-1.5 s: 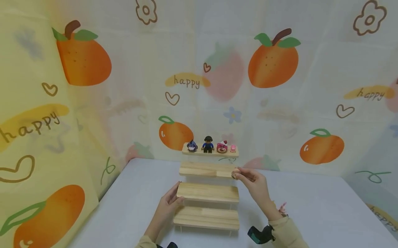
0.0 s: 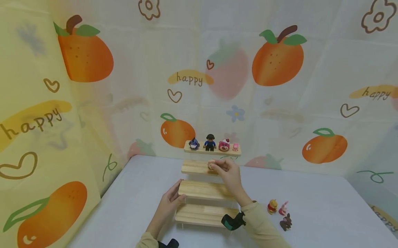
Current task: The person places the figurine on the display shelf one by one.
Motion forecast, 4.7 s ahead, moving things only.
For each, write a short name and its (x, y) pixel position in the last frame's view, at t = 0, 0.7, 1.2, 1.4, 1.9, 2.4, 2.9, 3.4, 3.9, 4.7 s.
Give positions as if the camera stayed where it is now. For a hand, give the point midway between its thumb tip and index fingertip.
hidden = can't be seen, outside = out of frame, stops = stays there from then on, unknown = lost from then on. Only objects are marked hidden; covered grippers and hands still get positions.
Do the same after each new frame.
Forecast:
small tan animal figurine: (211, 167) (201, 168) (198, 169) (197, 169) (195, 168) (192, 166) stops
right hand: (209, 163) (199, 164) (196, 164) (194, 165) (191, 163) (189, 162) (188, 161) (189, 161) (190, 161) (192, 164)

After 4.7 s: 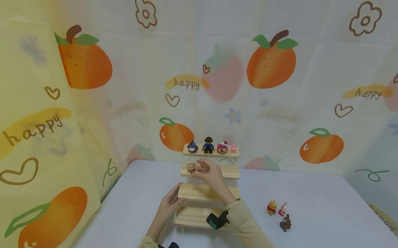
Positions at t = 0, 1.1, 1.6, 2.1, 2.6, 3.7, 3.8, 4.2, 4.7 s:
right hand: (191, 166) (202, 176) (213, 180) (225, 185) (236, 192) (252, 196) (252, 195) (256, 195) (256, 198)

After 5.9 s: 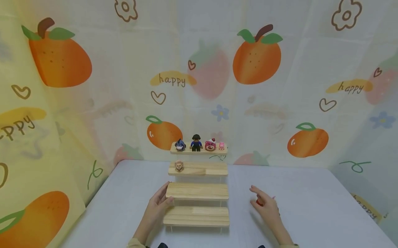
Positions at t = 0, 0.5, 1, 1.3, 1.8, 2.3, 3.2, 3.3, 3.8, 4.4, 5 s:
yellow Winnie the Pooh figurine: (259, 202) (259, 202) (259, 202) (259, 202) (259, 202) (256, 201) (253, 202) (253, 201) (251, 199) (250, 198) (253, 197)
right hand: (246, 195) (248, 195) (255, 194) (258, 196) (256, 197) (251, 197) (249, 197) (248, 196) (246, 194) (247, 191) (250, 188)

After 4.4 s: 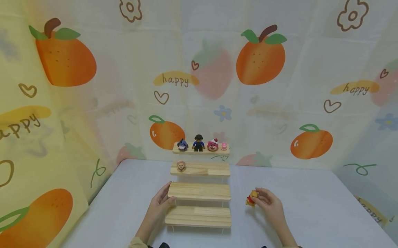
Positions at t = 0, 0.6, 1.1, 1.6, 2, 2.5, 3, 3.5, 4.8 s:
yellow Winnie the Pooh figurine: (252, 199) (255, 198) (254, 198) (245, 198) (244, 192) (234, 182) (227, 173) (219, 168) (204, 166)
right hand: (249, 192) (252, 189) (251, 190) (243, 190) (241, 183) (231, 175) (225, 166) (217, 163) (200, 162)

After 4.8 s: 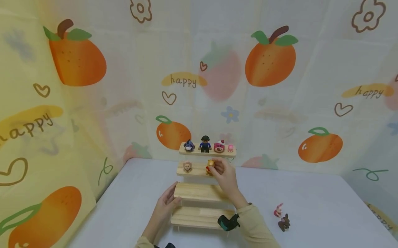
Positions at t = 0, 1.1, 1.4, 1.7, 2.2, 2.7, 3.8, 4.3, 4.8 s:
yellow Winnie the Pooh figurine: (210, 167) (202, 165) stops
right hand: (206, 163) (199, 161) (198, 162) (198, 162) (200, 163) (209, 168) (246, 183) (272, 190) (276, 191)

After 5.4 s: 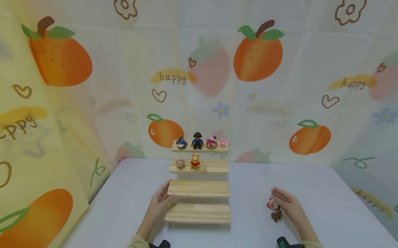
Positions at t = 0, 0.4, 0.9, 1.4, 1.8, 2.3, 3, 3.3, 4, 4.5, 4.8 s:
pink Piglet figurine: (271, 203) (270, 203) (270, 202) (269, 200) (270, 198) (269, 198) (269, 194) (267, 190) (260, 182) (248, 176) (243, 172)
right hand: (269, 191) (266, 195) (264, 196) (265, 194) (267, 191) (266, 190) (263, 187) (262, 184) (256, 177) (246, 171) (242, 167)

